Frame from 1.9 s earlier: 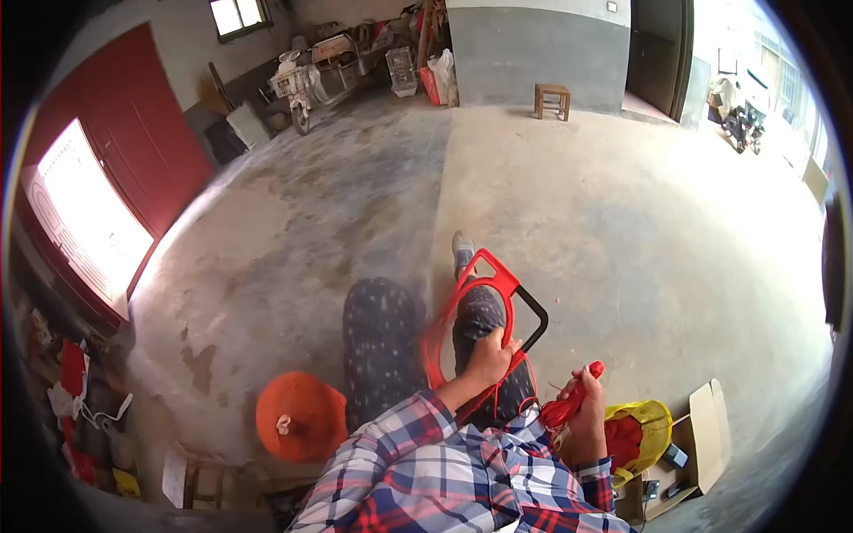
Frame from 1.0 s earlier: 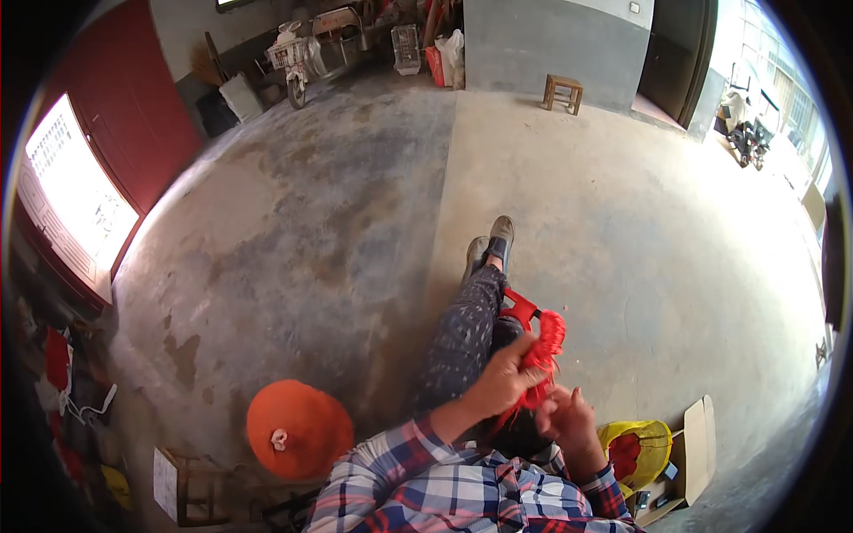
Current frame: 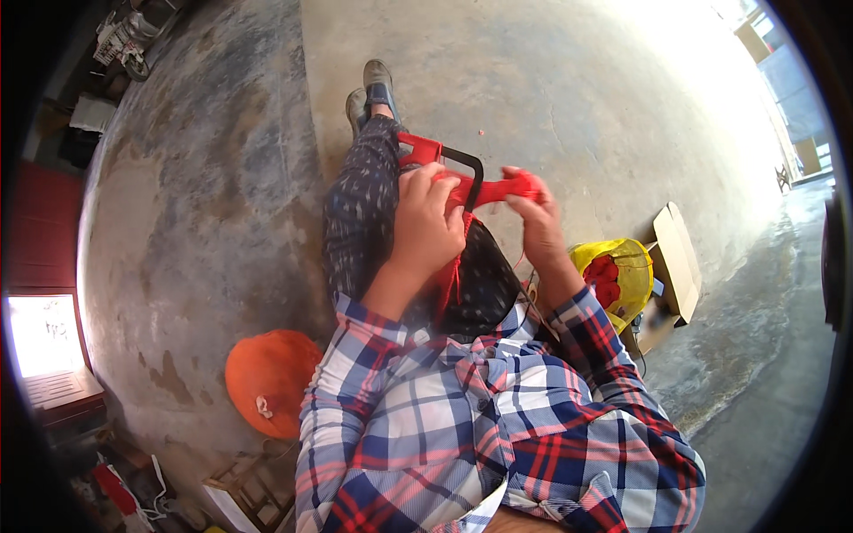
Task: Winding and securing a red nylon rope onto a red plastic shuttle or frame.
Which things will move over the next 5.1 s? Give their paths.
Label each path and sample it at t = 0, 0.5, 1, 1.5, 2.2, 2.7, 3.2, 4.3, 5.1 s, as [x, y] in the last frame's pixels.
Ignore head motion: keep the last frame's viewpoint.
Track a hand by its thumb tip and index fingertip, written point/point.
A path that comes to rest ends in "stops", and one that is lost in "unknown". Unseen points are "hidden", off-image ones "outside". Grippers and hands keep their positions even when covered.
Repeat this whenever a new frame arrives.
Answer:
red plastic frame with black handle: [456, 213] [449, 204] [450, 205] [451, 215] [454, 189] [455, 210] [446, 197] [452, 200] [449, 209]
bundle of red nylon rope: [490, 191] [603, 254] [515, 303] [558, 249] [534, 213] [563, 298] [502, 255] [511, 439] [456, 192]
left hand: [456, 202]/[457, 179] [474, 230]/[466, 214] [473, 226]/[464, 203] [446, 178]/[461, 187] [466, 176]/[474, 195] [464, 203]/[463, 202] [507, 261]/[508, 230] [470, 222]/[464, 196] [436, 168]/[439, 183]
right hand: [503, 200]/[502, 174] [623, 215]/[600, 202] [508, 317]/[498, 313] [547, 266]/[532, 237] [550, 219]/[537, 204] [564, 283]/[553, 284] [515, 262]/[481, 262] [552, 436]/[515, 407] [476, 212]/[479, 189]

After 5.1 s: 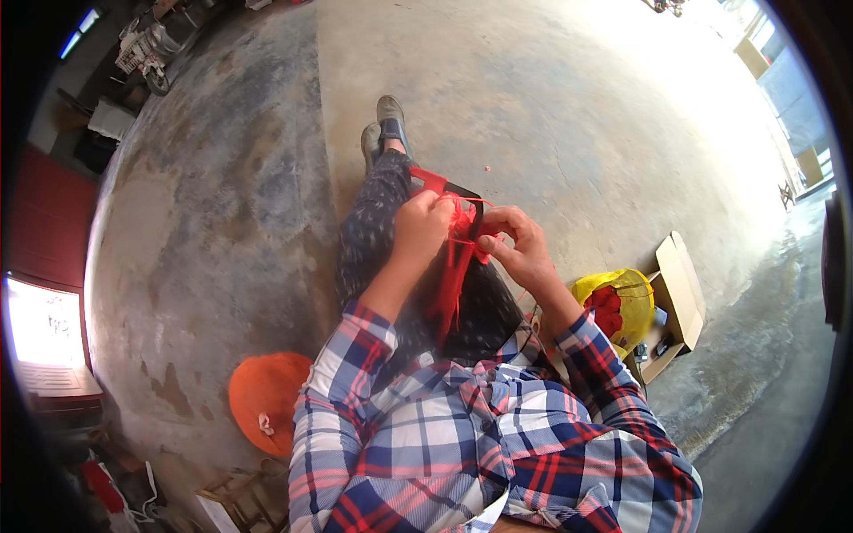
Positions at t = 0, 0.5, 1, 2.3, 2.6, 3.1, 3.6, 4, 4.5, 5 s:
bundle of red nylon rope: [462, 224] [598, 282] [569, 305] [527, 387] [538, 401] [487, 218] [506, 233] [565, 307] [575, 270] [414, 193]
left hand: [444, 201]/[447, 215] [473, 209]/[467, 221] [470, 236]/[461, 229] [479, 251]/[471, 230] [482, 249]/[475, 232] [467, 199]/[471, 211] [478, 203]/[479, 225] [479, 211]/[478, 225] [519, 260]/[507, 241] [443, 212]/[452, 204]
right hand: [481, 244]/[485, 221] [630, 234]/[594, 242] [588, 268]/[561, 277] [581, 375]/[552, 357] [556, 420]/[531, 381] [490, 225]/[488, 216] [492, 248]/[495, 225] [583, 277]/[559, 285] [607, 246]/[584, 236] [523, 225]/[511, 217]

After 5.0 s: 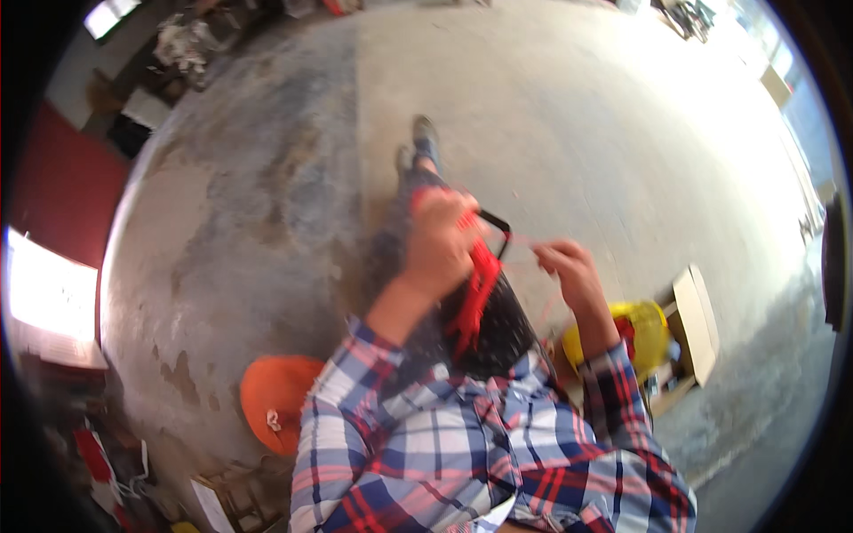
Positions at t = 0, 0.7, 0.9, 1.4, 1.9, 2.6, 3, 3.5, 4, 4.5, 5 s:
bundle of red nylon rope: [446, 213] [540, 301] [500, 403] [539, 268] [522, 257] [580, 360] [539, 321] [494, 242] [557, 412] [603, 416] [516, 269]
left hand: [472, 234]/[481, 227] [503, 277]/[502, 253] [501, 273]/[497, 253] [482, 218]/[488, 227] [494, 223]/[496, 240] [492, 249]/[493, 246] [543, 330]/[547, 294] [481, 244]/[488, 233] [501, 275]/[494, 249] [518, 248]/[510, 238] [498, 225]/[490, 232]
right hand: [546, 252]/[535, 244] [584, 323]/[561, 294] [528, 403]/[508, 378] [551, 275]/[548, 265] [505, 267]/[514, 235] [578, 346]/[576, 349] [544, 308]/[514, 307] [502, 250]/[505, 233] [579, 386]/[531, 379] [633, 409]/[603, 419] [508, 257]/[508, 242]

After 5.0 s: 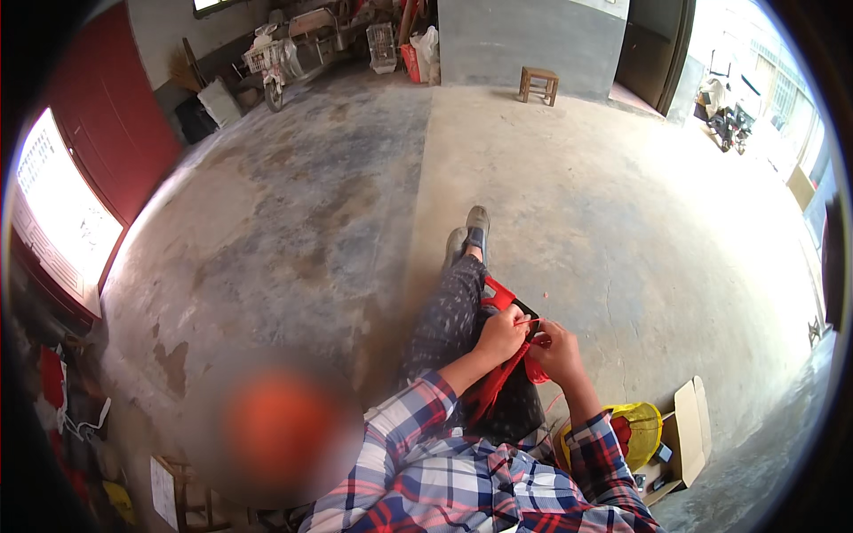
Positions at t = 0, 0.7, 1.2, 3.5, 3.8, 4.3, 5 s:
bundle of red nylon rope: [536, 357] [623, 403] [571, 397] [531, 346] [521, 345] [593, 352] [566, 400]
left hand: [527, 317]/[520, 322] [537, 334]/[533, 335] [538, 356]/[531, 343] [515, 317]/[519, 330] [508, 306]/[509, 314] [525, 312]/[523, 326] [561, 408]/[560, 379]
right hand: [531, 346]/[533, 332] [637, 381]/[618, 376] [598, 376]/[576, 379] [536, 345]/[537, 337] [525, 345]/[530, 327] [626, 352]/[618, 330] [588, 386]/[563, 382]

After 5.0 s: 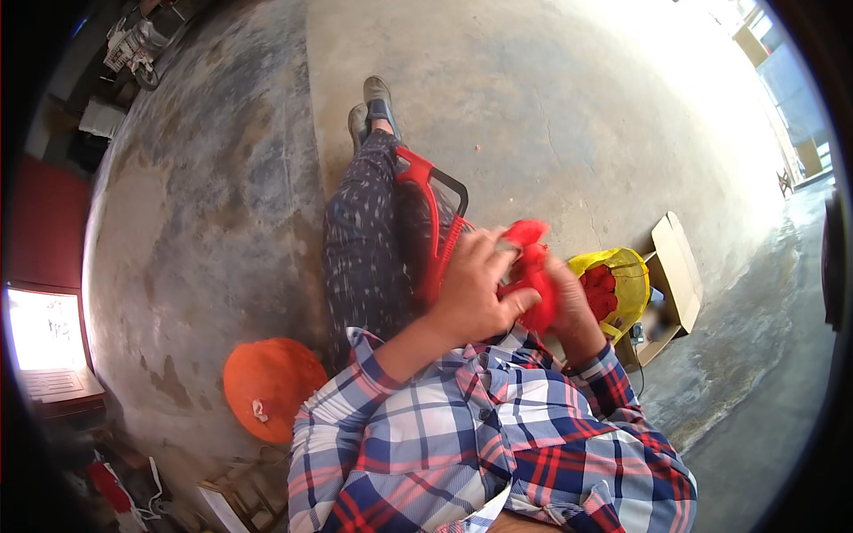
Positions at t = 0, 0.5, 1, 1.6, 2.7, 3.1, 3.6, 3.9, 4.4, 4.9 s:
bundle of red nylon rope: [530, 273] [416, 195] [652, 255] [512, 287] [461, 225] [641, 239] [555, 265] [524, 268] [407, 183] [476, 206]
left hand: [526, 285]/[514, 250] [428, 192]/[442, 180] [470, 232]/[462, 216] [478, 231]/[471, 211] [446, 192]/[450, 200] [457, 189]/[448, 196] [450, 217]/[453, 207] [526, 260]/[516, 229] [441, 187]/[442, 176] [459, 217]/[459, 203]
right hand: [553, 250]/[522, 249] [470, 211]/[467, 190] [667, 227]/[653, 221] [501, 287]/[489, 279] [481, 230]/[481, 185] [610, 260]/[617, 235] [544, 292]/[546, 271] [534, 268]/[510, 262] [495, 203]/[489, 188] [473, 222]/[479, 204]

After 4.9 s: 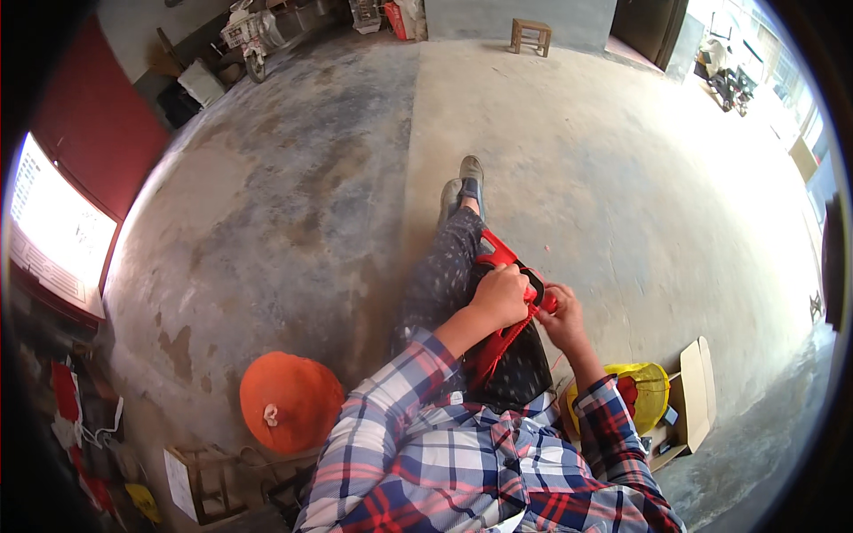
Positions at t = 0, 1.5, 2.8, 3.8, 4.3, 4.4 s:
red plastic frame with black handle: [507, 306] [506, 308] [510, 299] [509, 291] [503, 282] [507, 295]
bundle of red nylon rope: [536, 296] [538, 309] [561, 366] [581, 343] [616, 421] [578, 354]
left hand: [519, 301]/[523, 289] [519, 276]/[521, 290] [557, 356]/[563, 342] [529, 314]/[525, 299] [525, 293]/[520, 286] [516, 282]/[518, 285]
right hand: [530, 309]/[538, 295] [531, 304]/[531, 291] [578, 343]/[550, 339] [633, 338]/[609, 322] [618, 420]/[619, 394] [583, 368]/[587, 349]

